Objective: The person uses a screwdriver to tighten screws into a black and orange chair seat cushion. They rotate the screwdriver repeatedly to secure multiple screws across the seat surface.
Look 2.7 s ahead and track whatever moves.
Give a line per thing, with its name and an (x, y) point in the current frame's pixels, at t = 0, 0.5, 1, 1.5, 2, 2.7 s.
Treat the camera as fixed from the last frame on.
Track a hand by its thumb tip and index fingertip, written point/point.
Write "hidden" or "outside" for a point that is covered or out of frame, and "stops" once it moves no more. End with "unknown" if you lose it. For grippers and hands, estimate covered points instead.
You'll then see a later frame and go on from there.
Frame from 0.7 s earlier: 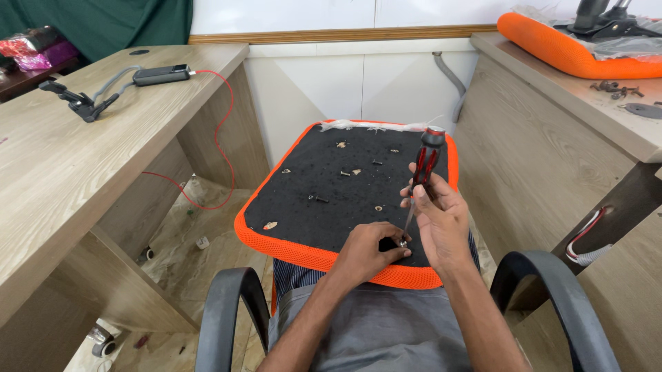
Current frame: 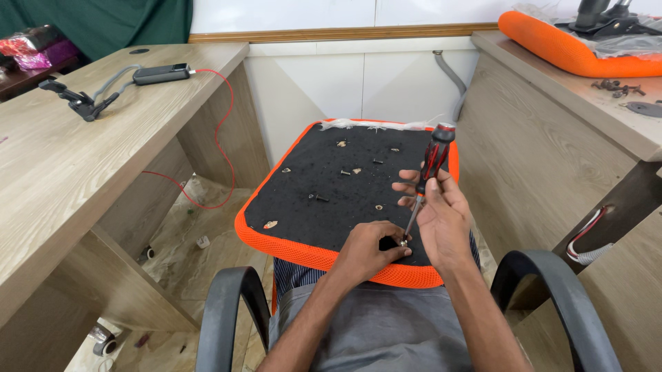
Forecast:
left hand: (411, 253)/(403, 242) (410, 252)/(406, 241) (409, 253)/(406, 216) (410, 253)/(405, 225) stops
right hand: (430, 181)/(422, 166) (415, 188)/(415, 168) (427, 182)/(421, 165) (423, 182)/(419, 166) stops

